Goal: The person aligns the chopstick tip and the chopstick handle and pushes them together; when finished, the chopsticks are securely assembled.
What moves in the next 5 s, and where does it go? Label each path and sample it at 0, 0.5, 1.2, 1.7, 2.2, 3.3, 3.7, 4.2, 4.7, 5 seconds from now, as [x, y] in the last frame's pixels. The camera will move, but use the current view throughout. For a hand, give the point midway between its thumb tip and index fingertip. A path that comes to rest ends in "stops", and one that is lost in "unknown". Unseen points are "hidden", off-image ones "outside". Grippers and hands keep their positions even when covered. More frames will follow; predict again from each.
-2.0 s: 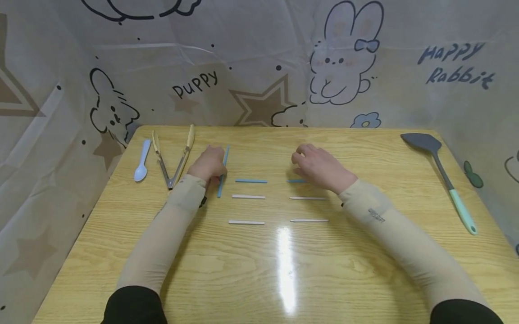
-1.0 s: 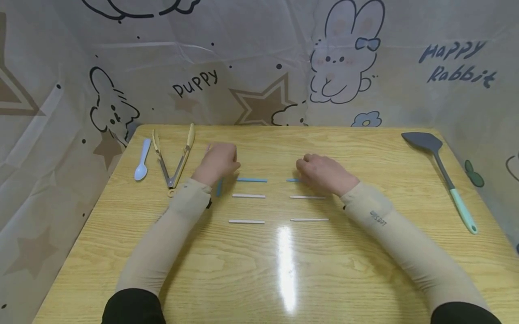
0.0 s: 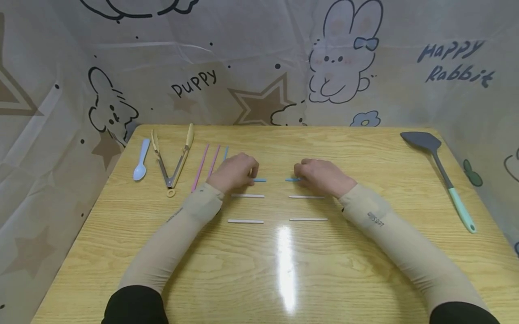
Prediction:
blue chopstick handle: [253, 180] [254, 180] [255, 179] [260, 165] [263, 158] [266, 158] stops
blue chopstick tip: [298, 180] [296, 180] [297, 178] [298, 166] [296, 160] [289, 158] stops
left hand: [254, 181] [254, 181] [253, 178] [254, 166] [261, 159] [264, 159] stops
right hand: [299, 181] [299, 180] [303, 173] [301, 165] [302, 161] [297, 160] stops

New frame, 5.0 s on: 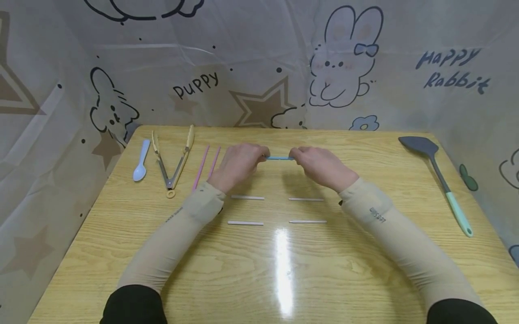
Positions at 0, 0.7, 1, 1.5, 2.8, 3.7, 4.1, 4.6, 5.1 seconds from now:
blue chopstick handle: [269, 158] [272, 161] [272, 160] [273, 164] [233, 184] stops
blue chopstick tip: [289, 158] [289, 160] [289, 160] [286, 159] [240, 156] [235, 162] stops
left hand: [266, 160] [266, 161] [266, 161] [264, 166] [229, 171] [230, 173] [237, 167] [257, 177] [256, 192]
right hand: [296, 161] [295, 162] [295, 161] [291, 159] [277, 162] [280, 166] [284, 167] [289, 182] [296, 196]

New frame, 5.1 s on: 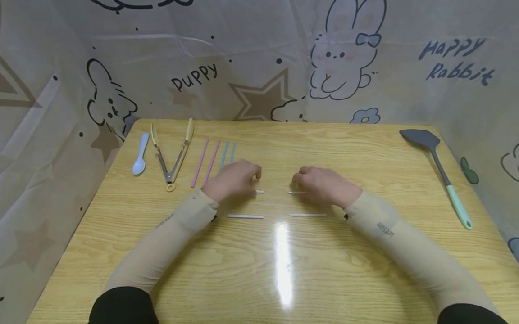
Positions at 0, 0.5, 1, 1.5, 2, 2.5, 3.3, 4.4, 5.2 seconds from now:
white chopstick handle: [257, 192] [256, 192] [258, 189] [261, 183] [265, 169] [267, 166] [269, 165] stops
white chopstick tip: [301, 193] [301, 192] [299, 193] [295, 184] [293, 167] [290, 164] [288, 164] stops
left hand: [256, 186] [255, 191] [255, 187] [256, 179] [263, 170] [265, 165] stops
right hand: [296, 190] [301, 193] [302, 191] [305, 182] [299, 170] [299, 167] [299, 166] stops

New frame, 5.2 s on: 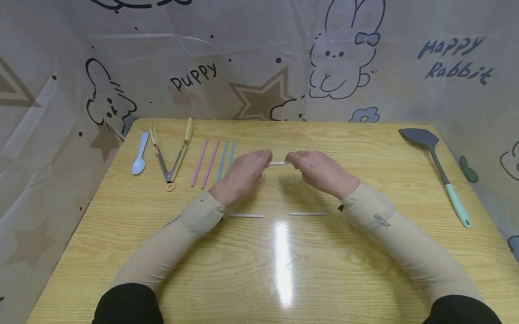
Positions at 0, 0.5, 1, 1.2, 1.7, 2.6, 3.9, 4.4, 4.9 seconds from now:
white chopstick handle: [271, 164] [272, 171] [251, 182] [247, 180] [243, 178] [244, 172] [244, 172] [244, 172] hidden
white chopstick tip: [285, 163] [281, 166] [263, 157] [254, 157] [248, 153] stops
white chopstick handle: [246, 215] [246, 215] [246, 215] [246, 215] [246, 215] [246, 215] [258, 211] [257, 179] [254, 175]
white chopstick tip: [307, 213] [307, 213] [307, 213] [307, 213] [307, 213] [307, 213] [302, 209] [308, 187] [311, 171]
left hand: [266, 165] [267, 173] [254, 174] [247, 172] [244, 168] [262, 202] [258, 205] [256, 180] [255, 177]
right hand: [295, 165] [290, 163] [283, 162] [283, 163] [284, 170] [297, 199] [307, 204] [311, 187] [312, 174]

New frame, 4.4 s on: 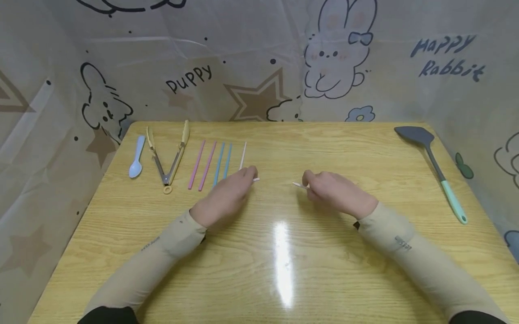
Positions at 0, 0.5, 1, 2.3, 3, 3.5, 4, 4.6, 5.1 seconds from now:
white chopstick handle: [253, 180] [250, 176] [259, 169] [267, 167] [268, 165] [268, 165] [268, 164] [267, 170] [270, 177]
white chopstick tip: [304, 186] [307, 171] [295, 166] [289, 166] [287, 165] [286, 165] [284, 164] [283, 167] [279, 170]
left hand: [252, 181] [251, 177] [259, 171] [266, 169] [267, 167] [267, 167] [266, 166] [266, 172] [268, 181]
right hand: [308, 187] [308, 173] [299, 169] [294, 169] [293, 167] [293, 166] [292, 165] [294, 168] [287, 165]

